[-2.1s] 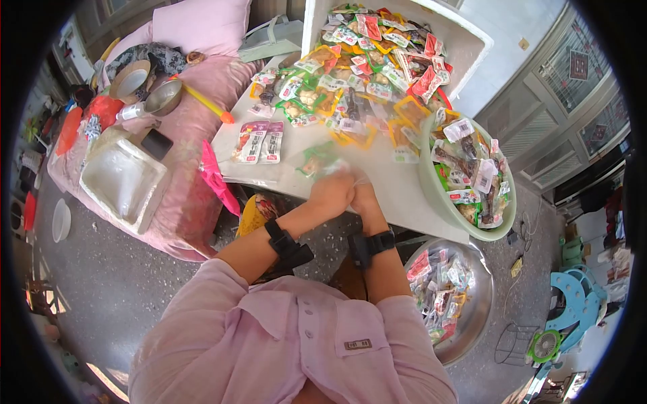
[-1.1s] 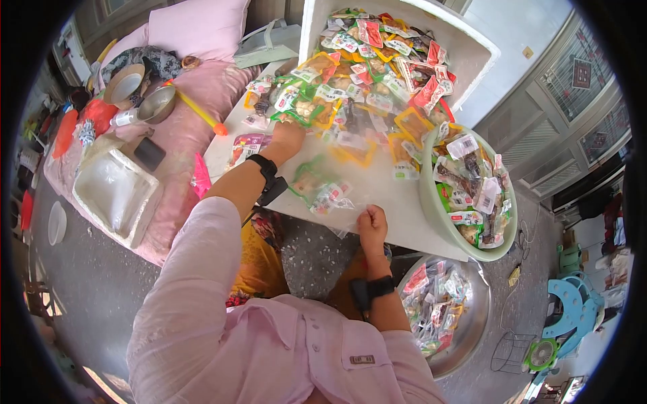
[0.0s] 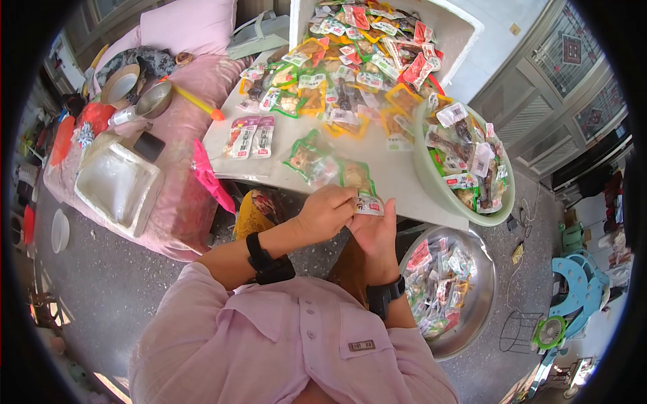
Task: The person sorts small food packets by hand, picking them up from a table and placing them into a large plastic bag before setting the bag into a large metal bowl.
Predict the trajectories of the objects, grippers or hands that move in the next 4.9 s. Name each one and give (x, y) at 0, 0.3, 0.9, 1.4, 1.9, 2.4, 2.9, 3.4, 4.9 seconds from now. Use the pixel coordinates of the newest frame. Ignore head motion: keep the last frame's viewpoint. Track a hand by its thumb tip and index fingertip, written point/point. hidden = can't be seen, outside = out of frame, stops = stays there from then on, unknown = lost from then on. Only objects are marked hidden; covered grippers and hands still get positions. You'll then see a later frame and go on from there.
clear plastic bag with green packets: (314, 162) (314, 162) (315, 160) (314, 161) (319, 164) (319, 163) (315, 163) (311, 160) (452, 292)
green snack packet: (360, 188) (384, 199) (370, 204) (355, 192) (331, 169) (323, 163) (318, 161) (315, 157) hidden
left hand: (350, 212)/(354, 204) (358, 228)/(363, 213) (342, 187)/(339, 186) (341, 191)/(341, 185) (343, 205)/(344, 200) (345, 200)/(346, 197) (341, 209)/(343, 198) (319, 197)/(325, 188) (294, 227)/(295, 227)
right hand: (392, 197)/(365, 182) (392, 212)/(395, 200) (379, 213)/(378, 200) (364, 195)/(361, 182) (349, 201)/(345, 196) (350, 176)/(343, 170) (346, 176)/(337, 174) (385, 197)/(385, 192) (456, 296)/(453, 298)

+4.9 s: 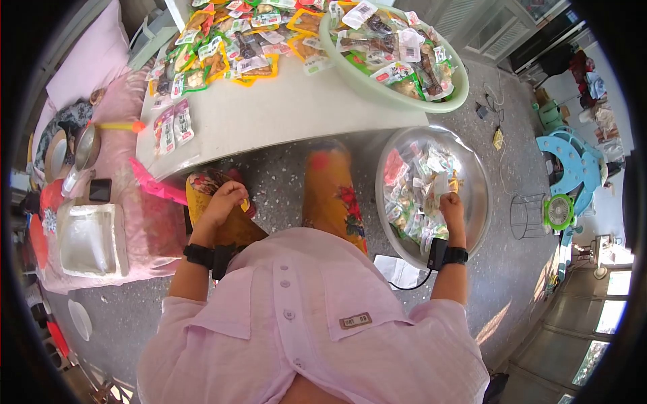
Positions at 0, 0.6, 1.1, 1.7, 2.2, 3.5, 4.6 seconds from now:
clear plastic bag: hidden hidden hidden hidden hidden (63, 222) (213, 118)
left hand: (242, 190)/(245, 190) (238, 190)/(241, 190) (238, 189)/(240, 189) (235, 193)/(238, 191) (140, 210)/(142, 208) (68, 235)/(66, 232) (223, 130)/(221, 130)
right hand: (442, 197)/(441, 200) (430, 200)/(430, 202) (439, 190)/(438, 191) (376, 154)/(375, 151) (318, 157)/(316, 153) (315, 157)/(312, 154) (237, 119)/(236, 107)

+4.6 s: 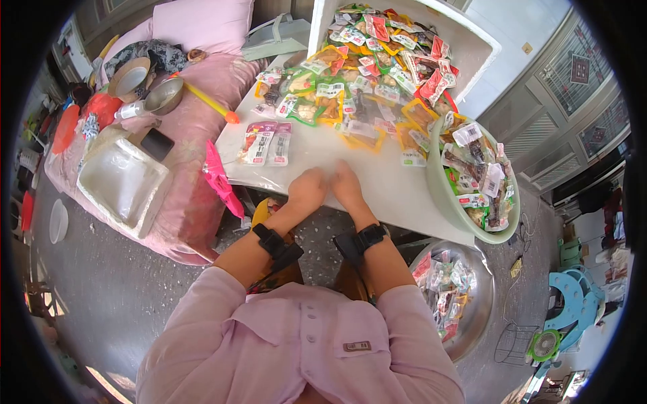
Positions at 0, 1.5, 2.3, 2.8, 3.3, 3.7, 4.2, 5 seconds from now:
clear plastic bag: (315, 162) (314, 155) (313, 158) (327, 170) (326, 171) (335, 174) (332, 167) (324, 162)
yellow snack packet: (362, 135) (364, 138) (381, 166) (367, 187) (364, 194) (360, 185) (330, 165) (324, 162)
left hand: (323, 180)/(320, 177) (323, 182)/(322, 180) (334, 176)/(331, 174) (346, 192)/(343, 190) (345, 191)/(342, 190) (360, 191)/(358, 188) (349, 191)/(347, 189) (342, 195)/(343, 187)
right hand: (334, 174)/(337, 163) (367, 157)/(369, 152) (387, 185)/(387, 185) (356, 205)/(358, 207) (380, 187)/(383, 183) (378, 193)/(378, 190) (361, 180)/(359, 180) (348, 138)/(345, 127)

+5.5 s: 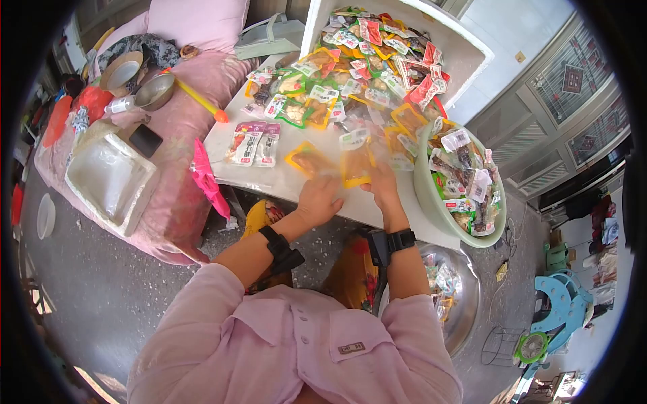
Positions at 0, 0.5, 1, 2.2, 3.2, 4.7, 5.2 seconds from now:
clear plastic bag: (314, 166) (316, 169) (316, 169) (325, 182) stops
yellow snack packet: (312, 164) (312, 164) (312, 164) (324, 171) (333, 172) hidden hidden
yellow snack packet: (356, 159) (367, 204) (373, 212) (324, 187) (320, 196) hidden hidden
yellow snack packet: (320, 107) (320, 107) (320, 107) (320, 107) (323, 105) (346, 216) (359, 249)
left hand: (338, 200)/(341, 180) (346, 205)/(352, 194) (335, 203)/(334, 188) (349, 205)/(347, 203) (329, 129)/(320, 104) (326, 217)/(335, 206) (344, 240)/(343, 235)
right hand: (369, 167)/(365, 165) (383, 202)/(384, 195) (391, 220)/(391, 211) (358, 202)/(355, 200) (367, 200)/(373, 192) (370, 212)/(368, 208) (388, 253)/(377, 240)

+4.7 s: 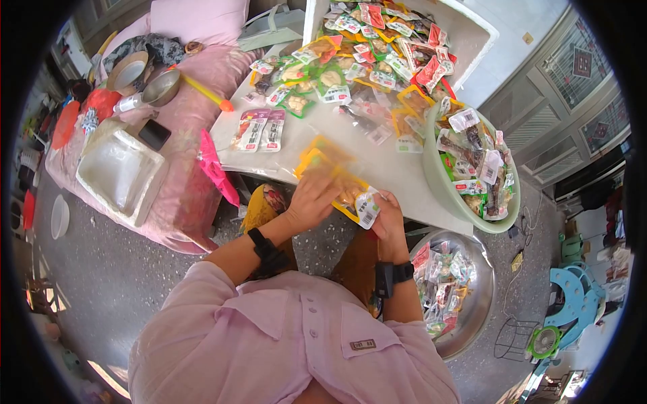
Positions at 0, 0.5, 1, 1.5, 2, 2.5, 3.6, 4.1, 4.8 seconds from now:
clear plastic bag: (323, 164) (323, 164) (325, 166) (327, 164) (334, 172) (331, 171) (359, 164) (372, 239) (434, 276)
yellow snack packet: (352, 199) (365, 235) (396, 215) (387, 204) (359, 189) (338, 174) hidden hidden hidden
left hand: (330, 199)/(338, 188) (348, 222)/(348, 217) (353, 199)/(349, 187) (346, 187)/(342, 187) (356, 198)/(354, 196) (351, 202)/(350, 200) (336, 144)/(334, 141) (355, 200)/(354, 199) (305, 226)/(304, 225)
right hand: (377, 194)/(374, 190) (394, 236)/(383, 223) (409, 221)/(409, 211) (397, 208)/(398, 200) (369, 185)/(368, 176) (361, 184)/(359, 184) (396, 149)/(393, 149) (377, 225)/(379, 212) (439, 280)/(439, 281)

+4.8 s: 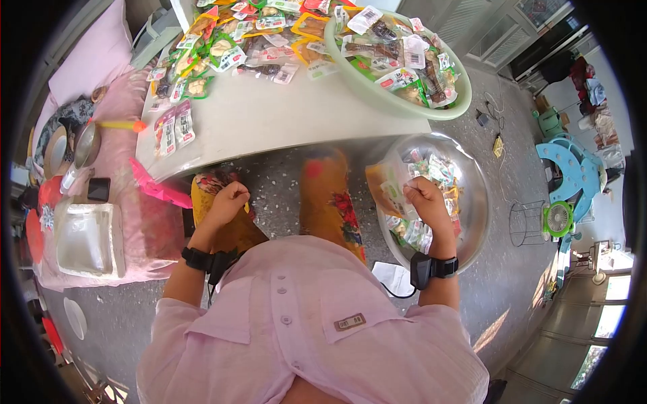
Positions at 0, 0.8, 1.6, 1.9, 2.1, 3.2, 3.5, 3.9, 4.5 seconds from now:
clear plastic bag: (392, 188) (448, 160) (408, 170) stops
clear plastic bag: hidden hidden hidden hidden hidden (70, 209) (130, 153) (201, 127) (187, 122)
right hand: (406, 189)/(407, 190) (460, 161)/(458, 159) (304, 164)/(303, 158) (296, 175)/(294, 170) (296, 174)/(295, 168) (297, 173)/(294, 169) (275, 164)/(274, 161) (243, 135)/(242, 137) (273, 96)/(276, 94)

